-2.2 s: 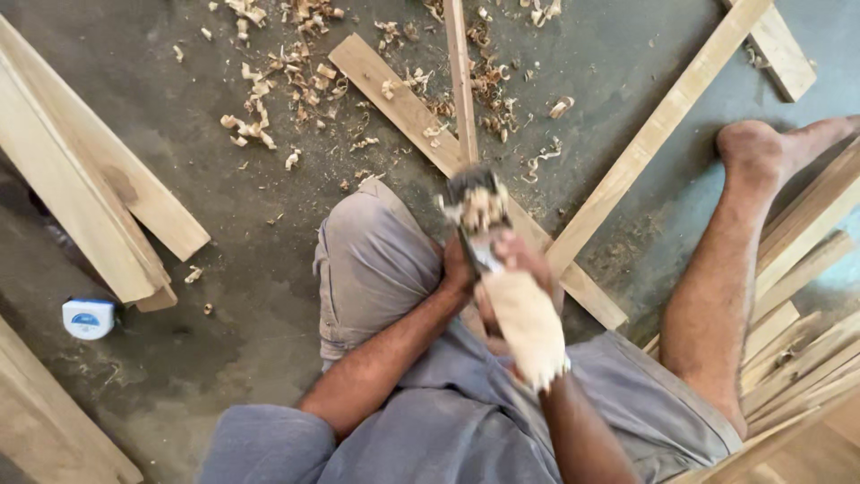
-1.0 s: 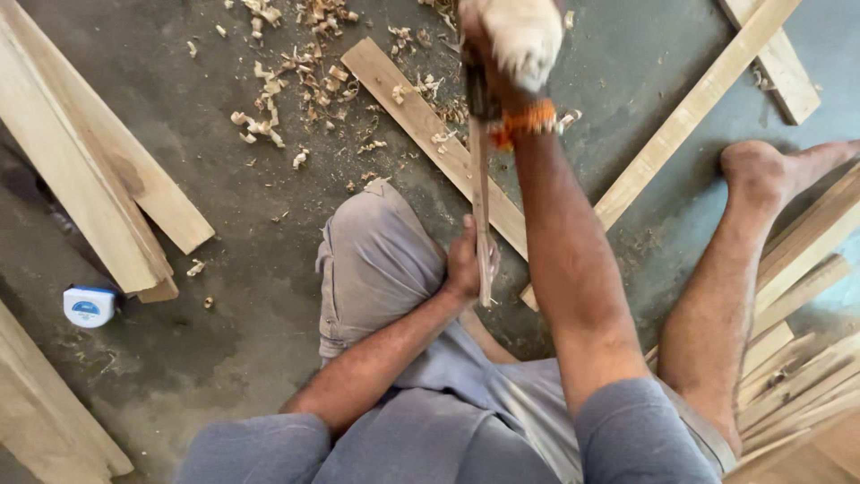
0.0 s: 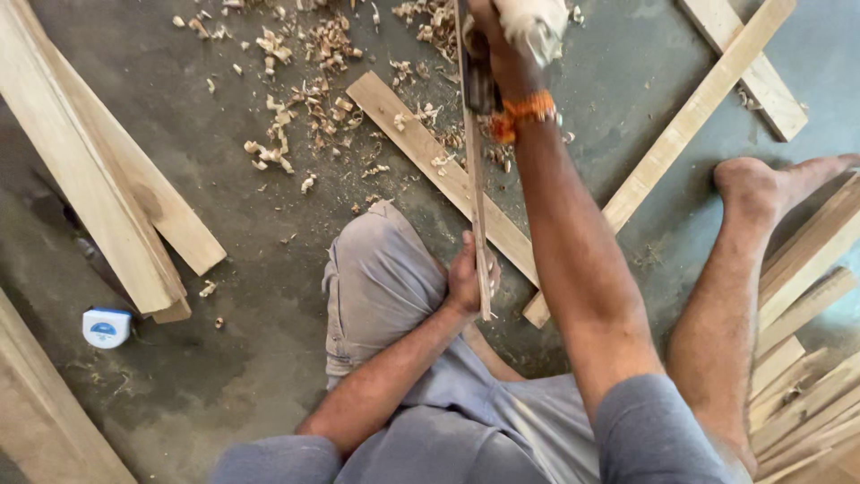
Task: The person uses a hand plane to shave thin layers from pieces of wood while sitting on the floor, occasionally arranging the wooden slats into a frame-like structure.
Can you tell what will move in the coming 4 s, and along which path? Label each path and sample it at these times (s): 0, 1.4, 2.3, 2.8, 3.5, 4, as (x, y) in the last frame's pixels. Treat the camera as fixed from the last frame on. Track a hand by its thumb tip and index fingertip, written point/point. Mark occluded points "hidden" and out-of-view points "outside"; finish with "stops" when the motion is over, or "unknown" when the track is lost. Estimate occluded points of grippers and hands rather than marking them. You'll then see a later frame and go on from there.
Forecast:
hand plane with cloth-wrapped handle: (504, 20) (578, 223) (550, 438) (539, 258) (527, 278) (533, 442)
wooden slat with darker grain: (472, 141) (506, 233) (506, 241) (500, 299) (504, 190) (507, 217)
left hand: (462, 237)/(484, 268) (492, 196)/(513, 217) (492, 190)/(510, 216) (489, 186)/(509, 201) (494, 187)/(510, 198) (493, 193)/(511, 219)
right hand: (480, 2)/outside (550, 467)/(571, 426) (536, 454)/(571, 435) (517, 265)/(550, 245) (519, 280)/(539, 260) (510, 453)/(544, 438)

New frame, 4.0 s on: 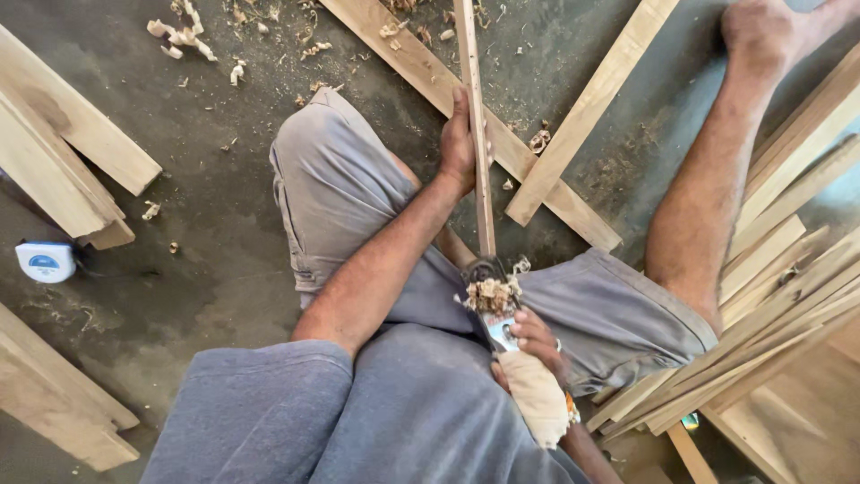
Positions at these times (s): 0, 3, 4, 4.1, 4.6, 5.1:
hand plane with cloth-wrapped handle: (513, 350) outside (346, 52) stops
wooden slat with darker grain: (476, 121) (458, 66) (494, 107) (511, 83) (472, 280) (340, 134)
left hand: (456, 94)/(482, 124) (452, 97)/(478, 122) (504, 103)/(506, 81) (523, 117)/(466, 17) (354, 311)/(332, 266) (345, 275)/(316, 258)
right hand: (489, 361)/(521, 341) outside (485, 300)/(500, 257) (494, 301)/(521, 259) (566, 291)/(613, 274) (535, 201)/(548, 188)

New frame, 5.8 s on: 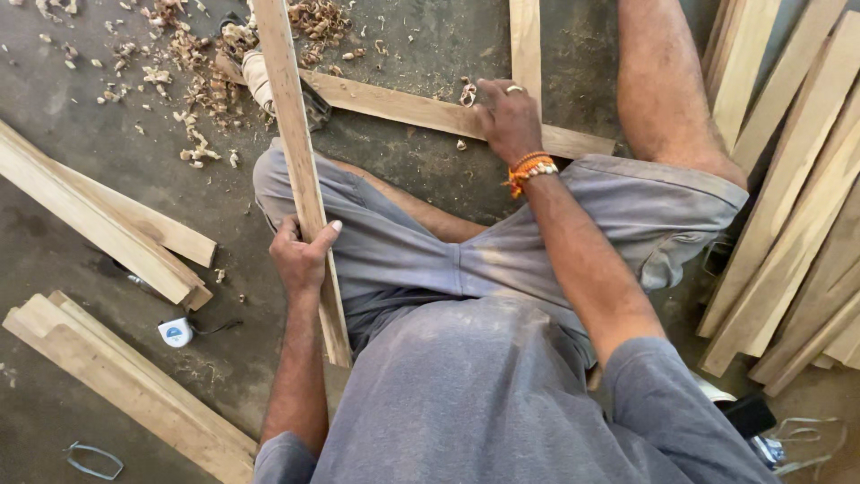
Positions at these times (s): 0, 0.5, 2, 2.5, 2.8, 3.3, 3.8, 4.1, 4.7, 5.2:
wooden slat with darker grain: (296, 141) (299, 146) (302, 152) (304, 146) (298, 134) (302, 129) (306, 124) (352, 88) (463, 23) (464, 26)
long pale wooden slat: (525, 40) (525, 40) (525, 40) (525, 40) (525, 40) (525, 40) (525, 40) (532, 25) (538, 28) (514, 23)
left hand: (334, 224)/(316, 222) (334, 223)/(315, 219) (335, 222)/(315, 217) (339, 219)/(316, 214) (336, 219)/(315, 215) (340, 219)/(319, 215) (345, 214)/(323, 212) (375, 138)/(354, 128) (460, 66)/(424, 37) (471, 89)/(446, 47)
right hand: (479, 110)/(484, 87) (464, 158)/(456, 153) (496, 142)/(498, 134) (343, 93)/(326, 51) (465, 85)/(458, 67) (432, 78)/(432, 71) (380, 102)/(373, 65) (516, 127)/(543, 91) (511, 138)/(538, 104) (492, 93)/(503, 67)

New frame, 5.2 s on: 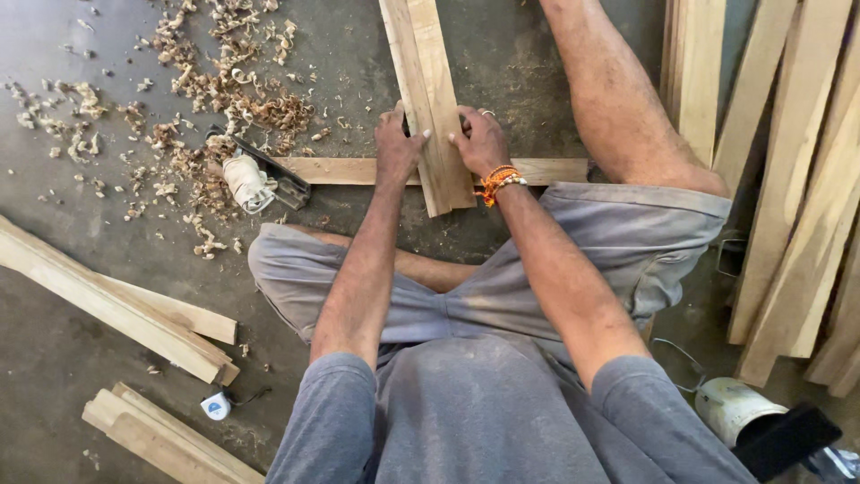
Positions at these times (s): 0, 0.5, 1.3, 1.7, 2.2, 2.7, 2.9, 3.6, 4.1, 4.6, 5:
wooden slat with darker grain: (410, 81) (407, 90) (389, 74) (386, 81) (348, 81) (31, 249) outside outside (5, 324) stops
long pale wooden slat: (438, 81) (440, 89) (427, 74) (423, 75) (372, 38) stops
stack of long wooden slats: (101, 307) (101, 307) (101, 307) (101, 307) (101, 307) (101, 307) (101, 307) (101, 307) (101, 307) outside (4, 329)
left hand: (428, 135)/(399, 101) (435, 136)/(403, 106) (435, 94)/(398, 81) (433, 91)/(397, 78) (385, 87)/(384, 93) (199, 172)/(182, 161) (74, 230)/(57, 228) (106, 282)/(84, 286) (125, 284)/(88, 298) (145, 289)/(138, 300) (150, 277)/(148, 292)
right hand: (448, 136)/(454, 110) (454, 140)/(462, 115) (450, 144)/(457, 102) (452, 140)/(458, 100) (455, 153)/(461, 122) (462, 151)/(470, 127) (461, 150)/(468, 128) (458, 153)/(464, 139) (458, 150)/(462, 134) stops

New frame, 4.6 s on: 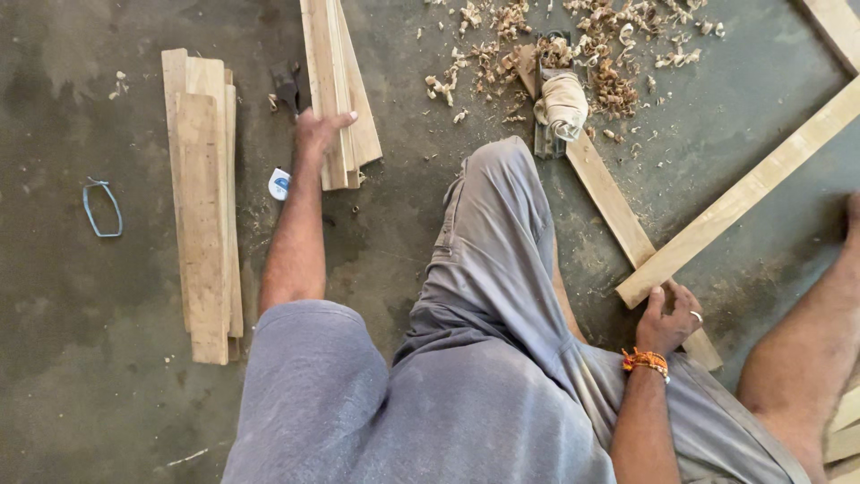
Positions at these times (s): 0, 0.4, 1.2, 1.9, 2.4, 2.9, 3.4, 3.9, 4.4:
wooden slat with darker grain: (324, 60) (330, 61) (349, 60) (511, 142) stops
light tan wooden slat: outside outside outside outside outside outside outside outside (768, 240)
stack of long wooden slats: (336, 70) (345, 71) (359, 67) (480, 126) stops
left hand: (353, 118)/(327, 113) (368, 115)/(340, 117) (376, 123)/(334, 103) (468, 148)/(425, 105) (535, 206)/(513, 160) (536, 206)/(517, 162) (537, 199)/(518, 155) stops
right hand: (657, 290)/(671, 283) (656, 290)/(671, 283) (656, 289)/(676, 287) (636, 283)/(677, 281) (671, 273)/(703, 270) (802, 428)/(844, 446) outside (723, 300)/(766, 298) (649, 276)/(693, 269)

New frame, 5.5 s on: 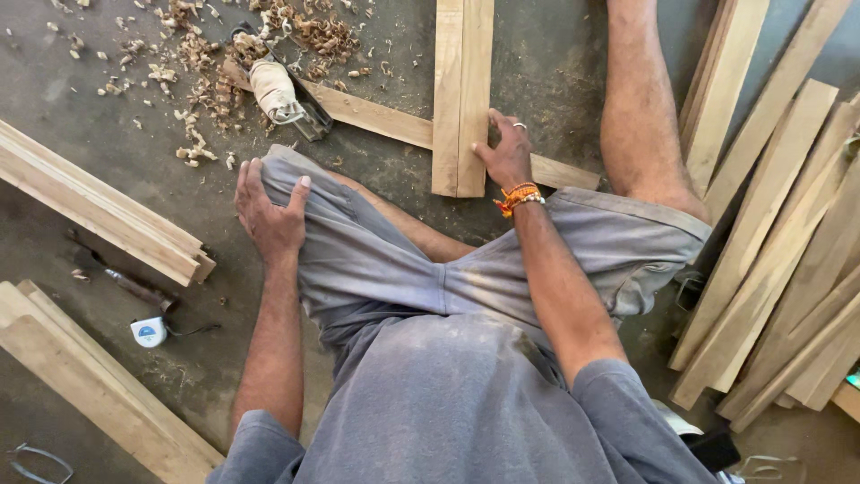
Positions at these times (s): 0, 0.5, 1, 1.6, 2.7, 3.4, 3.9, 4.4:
long pale wooden slat: (447, 74) (447, 74) (447, 74) (468, 74) (465, 40) (467, 54) (404, 237) (203, 133)
light tan wooden slat: (476, 74) (484, 51) stops
left hand: (306, 181)/(254, 160) (333, 191)/(296, 169) (464, 210)/(454, 144) (463, 202)/(455, 142) (471, 119)/(434, 75) (448, 100)/(446, 91) (320, 222)/(349, 224) (426, 227)/(455, 222)
right hand: (476, 147)/(492, 112) (590, 187)/(617, 162) (634, 196)/(664, 181) (639, 196)/(663, 183) (636, 186)/(660, 175) (631, 183)/(680, 154) (570, 141)/(570, 93) (334, 191)/(348, 161)

